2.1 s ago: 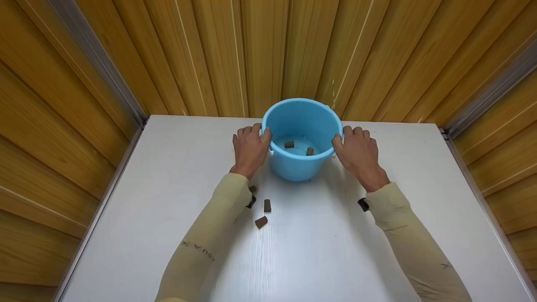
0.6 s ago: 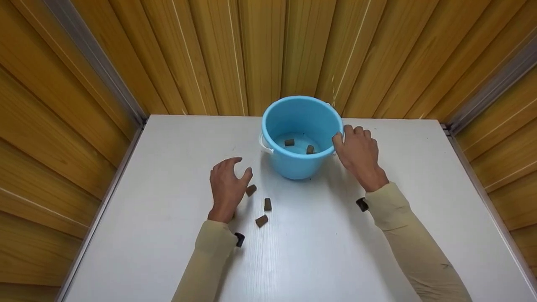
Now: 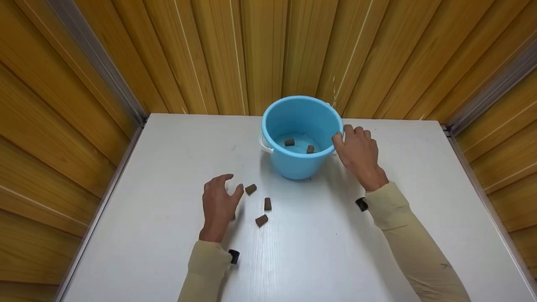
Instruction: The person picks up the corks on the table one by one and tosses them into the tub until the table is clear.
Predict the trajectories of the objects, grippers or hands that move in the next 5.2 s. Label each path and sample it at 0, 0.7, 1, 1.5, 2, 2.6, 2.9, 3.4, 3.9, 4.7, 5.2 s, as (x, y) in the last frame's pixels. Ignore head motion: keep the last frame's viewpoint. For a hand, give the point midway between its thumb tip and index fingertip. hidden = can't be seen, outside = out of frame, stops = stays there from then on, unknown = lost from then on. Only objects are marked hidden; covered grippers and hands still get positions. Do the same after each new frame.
brown cork: hidden (231, 211) (231, 211) (231, 211) (229, 211) (232, 198) (235, 187) (245, 172) (250, 161) (261, 148) (266, 142)
left hand: (241, 184) (239, 208) (238, 214) (236, 212) (234, 212) (238, 201) (242, 191) (252, 176) (257, 165) (268, 151) (273, 142)

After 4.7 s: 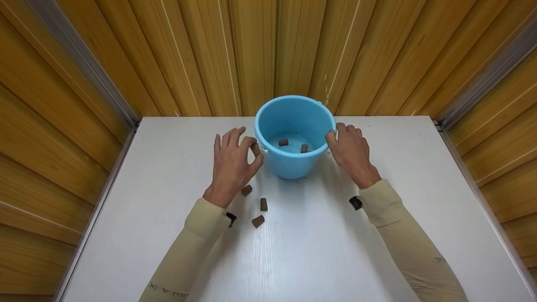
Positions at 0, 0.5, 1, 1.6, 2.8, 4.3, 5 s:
brown cork: (255, 149) (259, 143) (266, 134) hidden hidden hidden hidden
brown cork: (246, 190) (246, 190) (246, 190) (246, 190) hidden (245, 186) (243, 169)
left hand: (262, 151) (266, 143) (273, 137) (278, 135) (249, 179) (249, 187) (247, 172)

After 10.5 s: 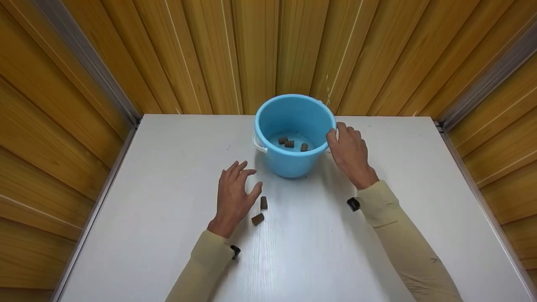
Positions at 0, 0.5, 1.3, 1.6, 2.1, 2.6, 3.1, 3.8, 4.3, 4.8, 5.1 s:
brown cork: (258, 219) (258, 219) (258, 219) (257, 218) (257, 216) (254, 210) (253, 198) (258, 174) (259, 158) (268, 146) (272, 139)
left hand: (261, 180) (264, 199) (262, 219) (262, 218) (262, 217) (260, 213) (258, 201) (264, 177) (266, 160) (273, 148) (278, 142)

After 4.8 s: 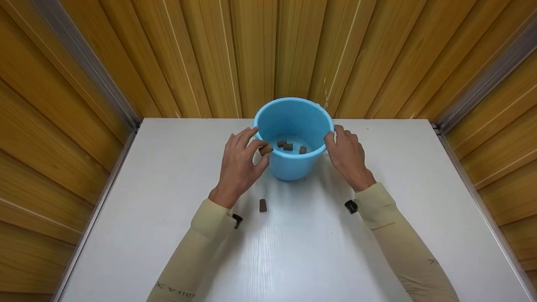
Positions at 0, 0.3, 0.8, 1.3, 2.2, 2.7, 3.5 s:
brown cork: (266, 149) (271, 142) (273, 136) (277, 134) hidden hidden hidden
left hand: (272, 151) (276, 145) (279, 139) (282, 136) (281, 137) (278, 142) (267, 158)

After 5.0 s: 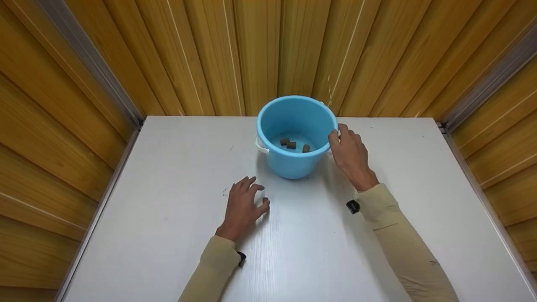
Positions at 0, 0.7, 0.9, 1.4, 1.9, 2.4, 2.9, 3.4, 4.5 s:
brown cork: (266, 202) (266, 202) (266, 203) (266, 201) (264, 194) (259, 177) (261, 157) (267, 144) (276, 136)
left hand: (269, 197) (268, 206) (268, 205) (268, 203) (266, 197) (262, 180) (264, 160) (271, 146) (279, 140)

